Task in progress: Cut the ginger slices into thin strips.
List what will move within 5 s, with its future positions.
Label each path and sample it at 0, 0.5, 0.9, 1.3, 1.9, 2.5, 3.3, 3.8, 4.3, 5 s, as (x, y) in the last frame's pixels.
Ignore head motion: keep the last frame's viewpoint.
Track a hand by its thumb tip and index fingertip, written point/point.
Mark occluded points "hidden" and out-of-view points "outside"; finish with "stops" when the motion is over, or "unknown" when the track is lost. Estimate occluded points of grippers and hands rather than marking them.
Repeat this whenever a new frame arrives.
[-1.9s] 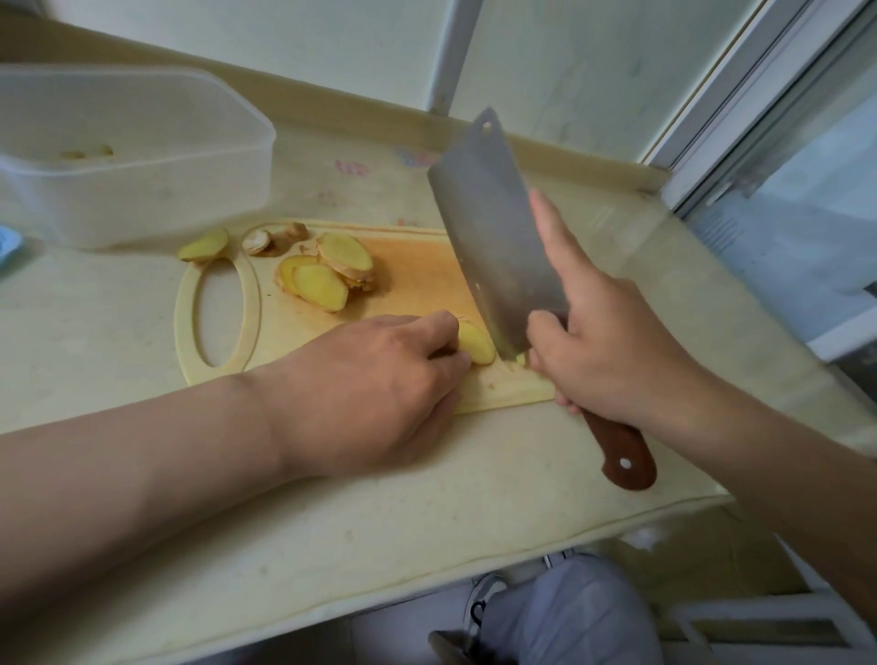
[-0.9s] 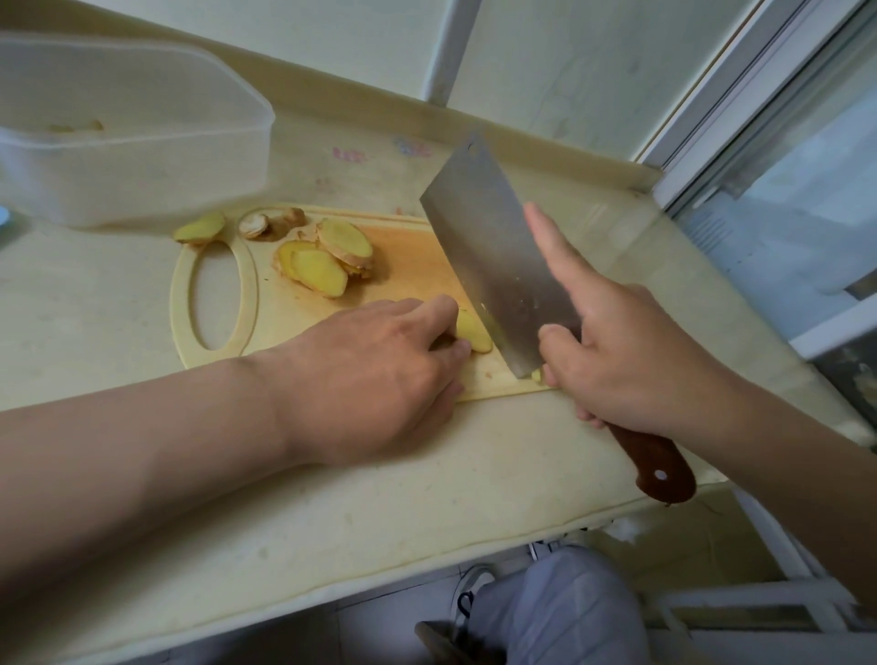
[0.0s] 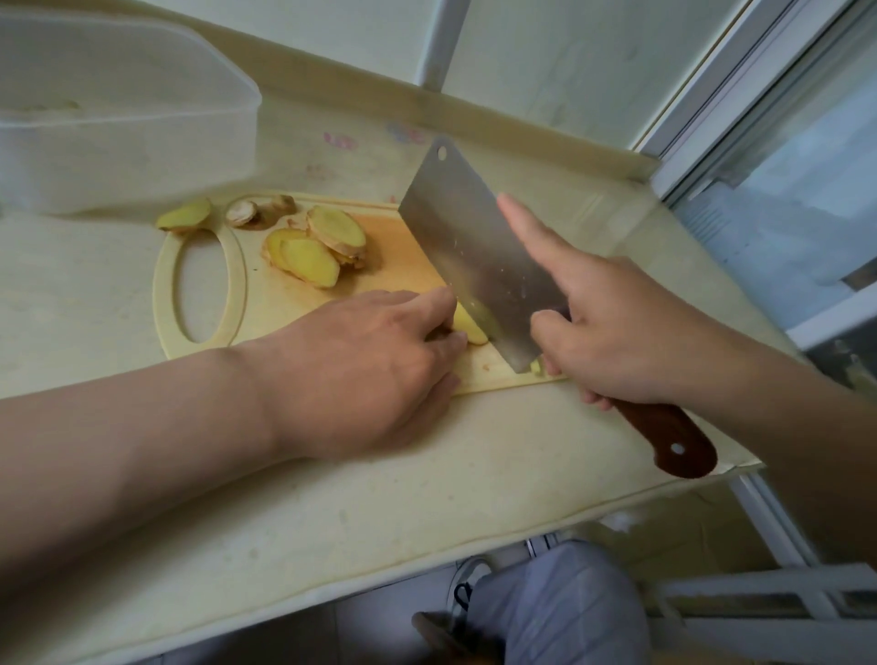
steel cleaver with wooden handle: (504, 280) (505, 249) (484, 270) (517, 266) (476, 246) (469, 259) (479, 275) (501, 273) (460, 244) (465, 259)
right hand: (542, 307)/(496, 182) (531, 296)/(517, 153) (516, 289)/(461, 163) (546, 312)/(536, 169) (509, 281)/(473, 141) (502, 275)/(447, 151) (520, 297)/(461, 168) (537, 316)/(504, 174) (495, 270)/(449, 136) (500, 284)/(443, 155)

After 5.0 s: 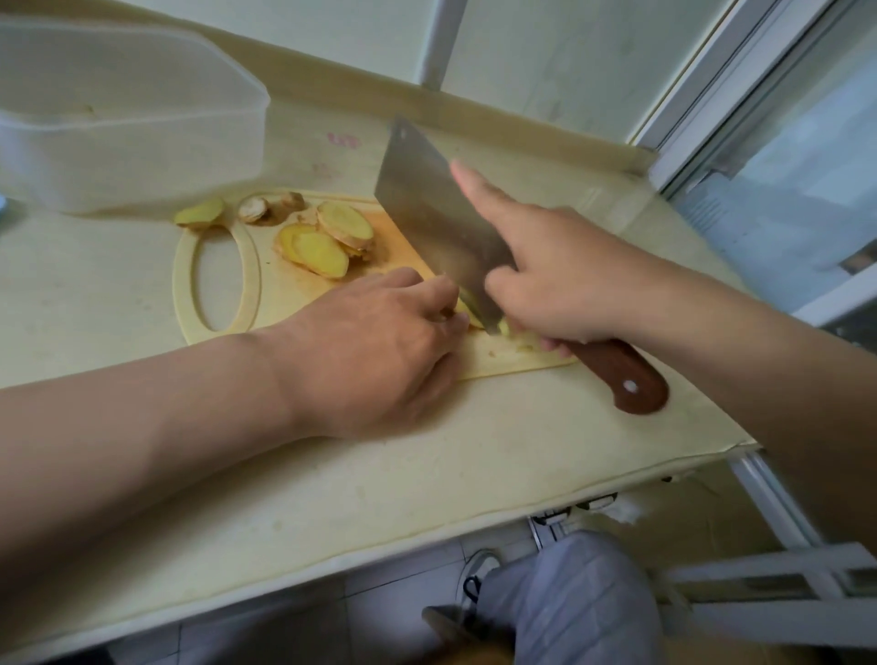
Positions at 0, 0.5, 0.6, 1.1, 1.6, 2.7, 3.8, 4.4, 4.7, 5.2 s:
steel cleaver with wooden handle: (469, 248) (505, 245) (505, 255) (477, 233) (489, 265) (469, 243) (499, 247) (499, 262) stops
right hand: (503, 271)/(445, 148) (535, 290)/(519, 147) (537, 295)/(512, 157) (509, 271)/(473, 134) (521, 289)/(471, 161) (503, 269)/(458, 139) (524, 292)/(511, 147) (529, 298)/(497, 154) (529, 293)/(496, 154) (534, 290)/(505, 151)

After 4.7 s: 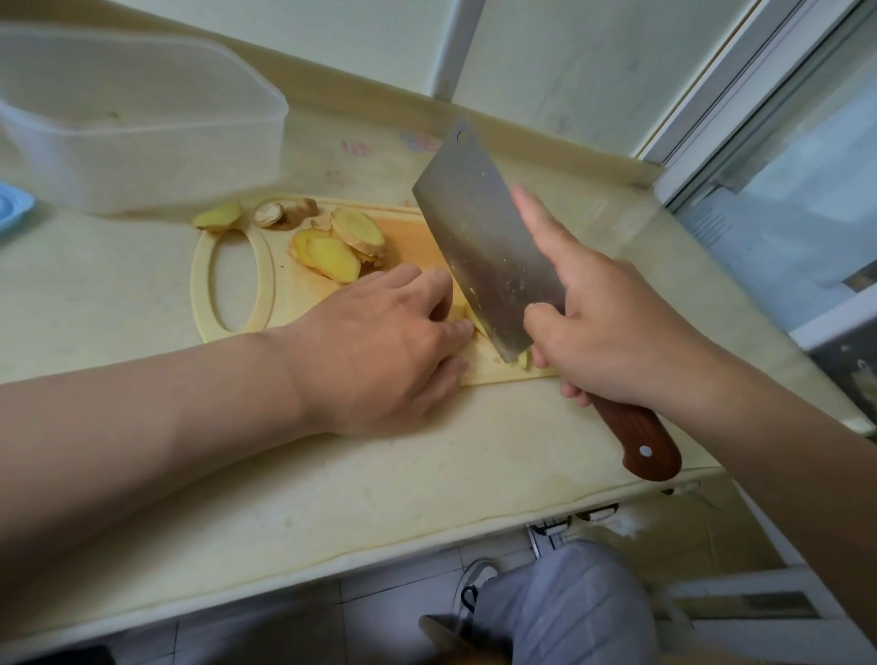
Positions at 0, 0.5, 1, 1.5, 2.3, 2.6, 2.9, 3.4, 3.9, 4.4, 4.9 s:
steel cleaver with wooden handle: (508, 270) (514, 271) (506, 273) (489, 268) (528, 259) (520, 285) (539, 259) (535, 226) (512, 226) (518, 224) (533, 218)
ginger slices, first small stack: (474, 318) (471, 314) (470, 316) (466, 313) (479, 298) (512, 291) (546, 284) (607, 272) stops
ginger slices, second small stack: (358, 229) (358, 229) (358, 229) (358, 229) (358, 229) (358, 229) (358, 229) (367, 228) (376, 227) (352, 227) (418, 275)
left hand: (472, 354)/(451, 339) (469, 352)/(449, 338) (470, 352)/(451, 339) (469, 353)/(453, 336) (421, 324)/(427, 308) (417, 329)/(426, 309) (425, 327)/(424, 315) (432, 246)/(414, 244) (409, 251)/(388, 191) (388, 249)/(379, 177) (469, 296)/(460, 289)
right hand: (536, 303)/(507, 167) (541, 299)/(516, 165) (530, 297)/(493, 167) (517, 292)/(476, 168) (538, 285)/(514, 180) (541, 303)/(523, 191) (561, 273)/(539, 174) (544, 251)/(529, 160) (528, 247)/(511, 153) (532, 247)/(517, 148) (538, 249)/(549, 150)

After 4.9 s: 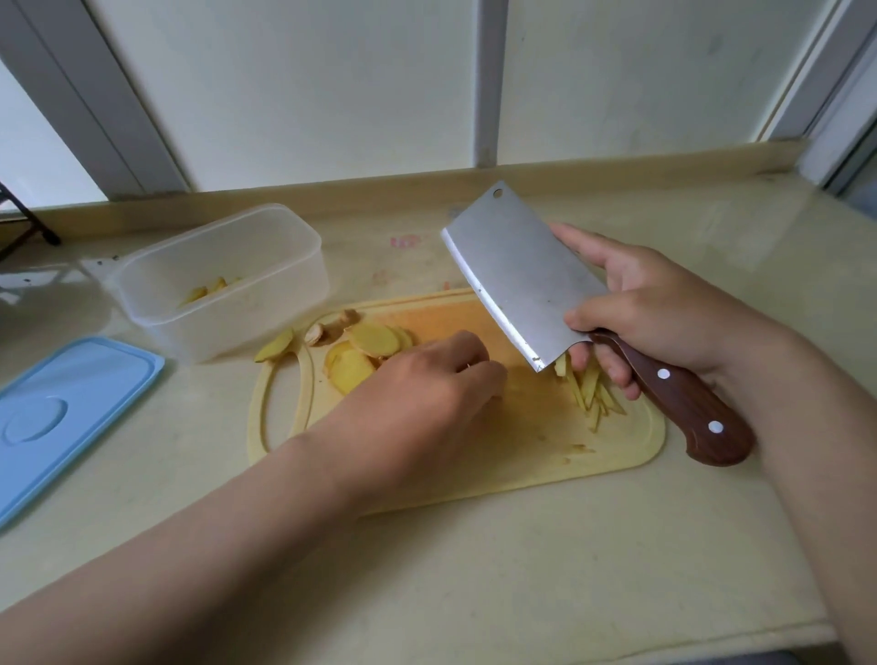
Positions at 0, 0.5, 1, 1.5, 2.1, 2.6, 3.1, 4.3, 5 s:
steel cleaver with wooden handle: (548, 293) (546, 295) (562, 319) (528, 338) (533, 357) (516, 323) (501, 338) (510, 348) (515, 355)
ginger slices, second small stack: (435, 372) (506, 410) (511, 395) (500, 396) (500, 399) (497, 402) stops
left hand: (485, 390)/(482, 379) (494, 434)/(500, 408) (491, 412)/(486, 394) (485, 408)/(477, 412) (475, 415)/(474, 421) (478, 412)/(476, 422) (479, 411)/(477, 423) (477, 411)/(473, 426) (480, 411)/(467, 427)
right hand: (571, 319)/(539, 227) (573, 323)/(548, 226) (597, 338)/(543, 223) (554, 352)/(486, 244) (568, 384)/(497, 263) (549, 357)/(494, 232) (537, 357)/(458, 253) (557, 384)/(490, 261) (562, 392)/(499, 267)

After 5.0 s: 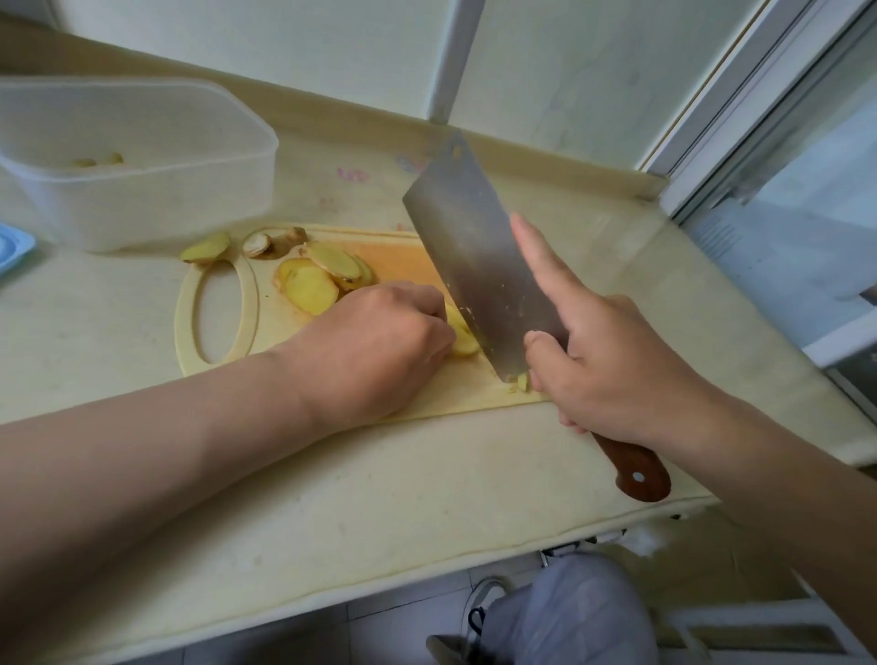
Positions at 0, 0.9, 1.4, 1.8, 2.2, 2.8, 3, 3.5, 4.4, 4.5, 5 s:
steel cleaver with wooden handle: (499, 287) (477, 288) (482, 279) (456, 275) (493, 283) (469, 265) (492, 289) (452, 258) (482, 298) (492, 309) (491, 301)
right hand: (530, 325)/(505, 200) (516, 317)/(472, 195) (516, 315)/(486, 187) (491, 294)/(429, 184) (523, 325)/(508, 191) (505, 307)/(476, 175) (524, 330)/(499, 200) (492, 296)/(444, 172) (514, 326)/(464, 206) (520, 336)/(468, 218) (522, 313)/(462, 198)

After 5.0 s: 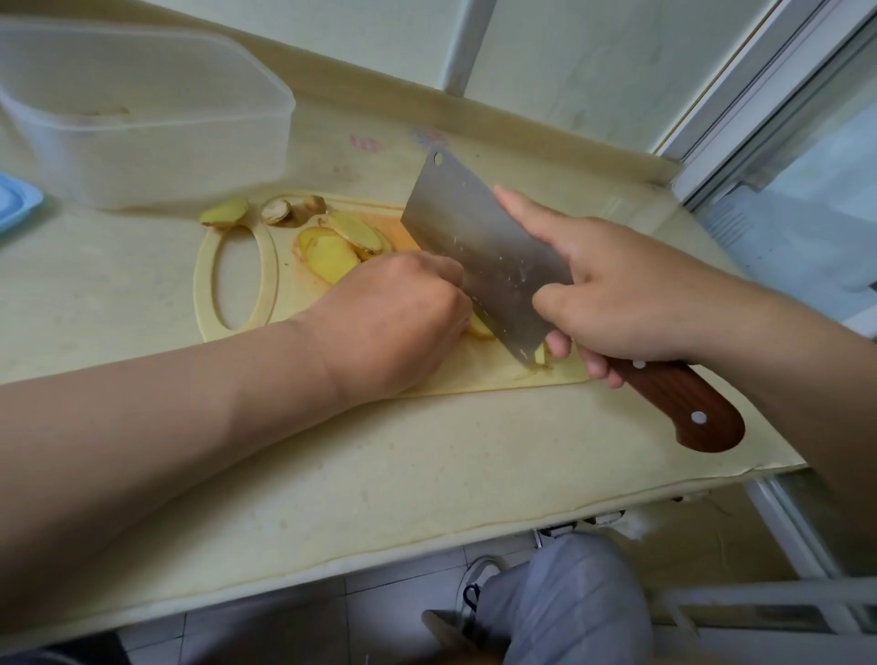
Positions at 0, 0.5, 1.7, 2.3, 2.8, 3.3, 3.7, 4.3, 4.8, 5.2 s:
steel cleaver with wooden handle: (514, 276) (490, 246) (517, 277) (478, 248) (513, 258) (488, 265) (473, 232) (502, 259) (491, 260) (465, 241)
ginger slices, second small stack: (480, 326) (480, 324) (477, 322) (472, 318) (468, 306) (464, 311) (463, 308) (456, 296) stops
left hand: (460, 316)/(443, 331) (460, 315)/(445, 332) (461, 310)/(444, 327) (457, 307)/(444, 323) (455, 298)/(439, 316) (455, 299)/(444, 314) (450, 296)/(442, 314) (447, 295)/(436, 319) (425, 271)/(423, 288) (436, 293)/(432, 311)
right hand: (546, 288)/(489, 166) (525, 284)/(491, 152) (552, 316)/(522, 181) (513, 276)/(470, 148) (541, 306)/(536, 156) (517, 283)/(459, 161) (507, 267)/(472, 137) (531, 297)/(506, 157) (521, 284)/(474, 162) (497, 266)/(460, 147)

